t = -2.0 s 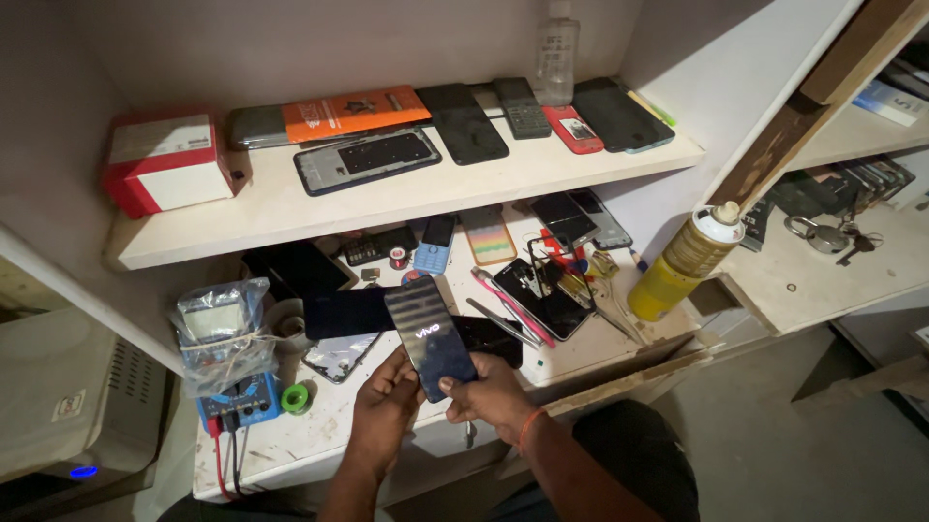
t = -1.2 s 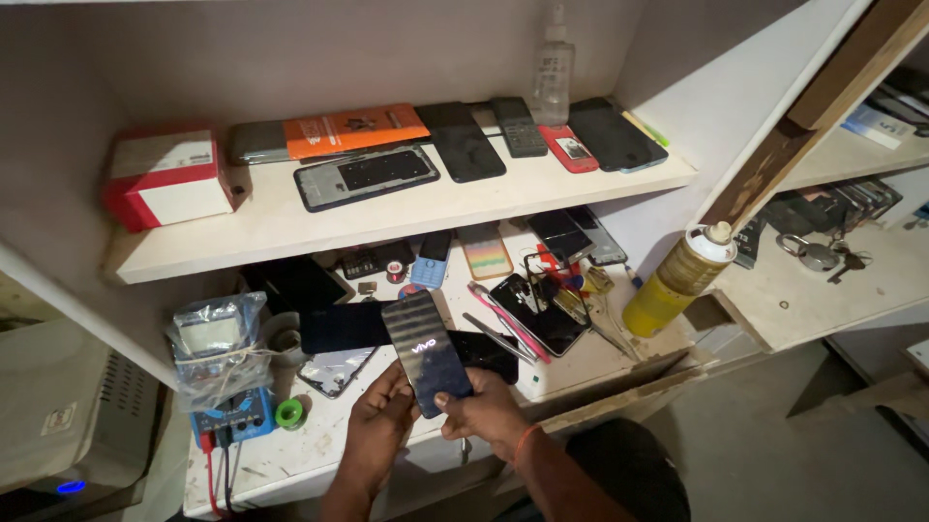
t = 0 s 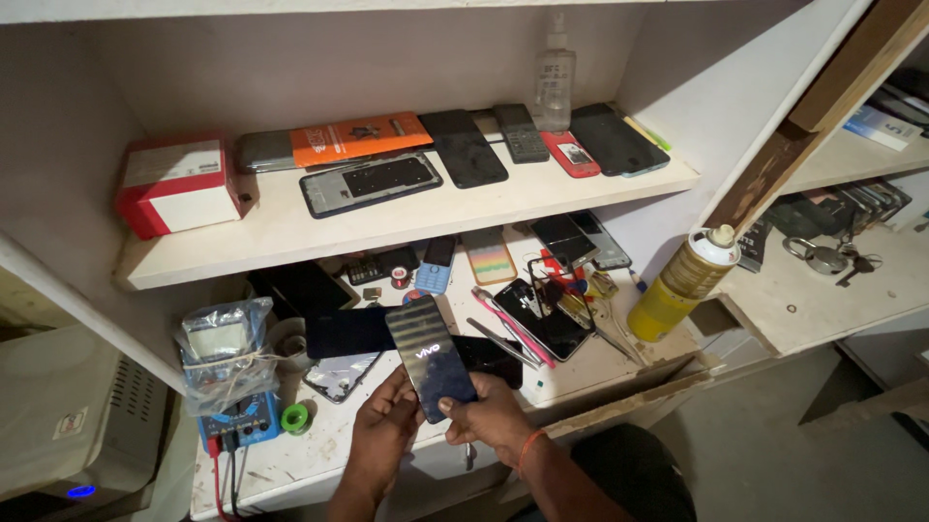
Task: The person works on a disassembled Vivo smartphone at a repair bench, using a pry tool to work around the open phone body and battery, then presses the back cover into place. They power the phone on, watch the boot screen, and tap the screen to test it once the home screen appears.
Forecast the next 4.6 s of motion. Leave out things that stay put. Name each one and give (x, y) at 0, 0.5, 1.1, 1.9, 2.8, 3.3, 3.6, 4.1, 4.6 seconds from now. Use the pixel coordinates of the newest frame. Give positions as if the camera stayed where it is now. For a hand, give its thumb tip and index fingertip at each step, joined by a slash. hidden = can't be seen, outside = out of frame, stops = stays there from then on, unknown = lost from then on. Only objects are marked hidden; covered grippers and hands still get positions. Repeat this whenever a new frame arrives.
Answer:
left hand: (412, 394)/(418, 364) (417, 402)/(417, 364) (426, 414)/(418, 363) (428, 423)/(420, 358) (427, 418)/(418, 360) stops

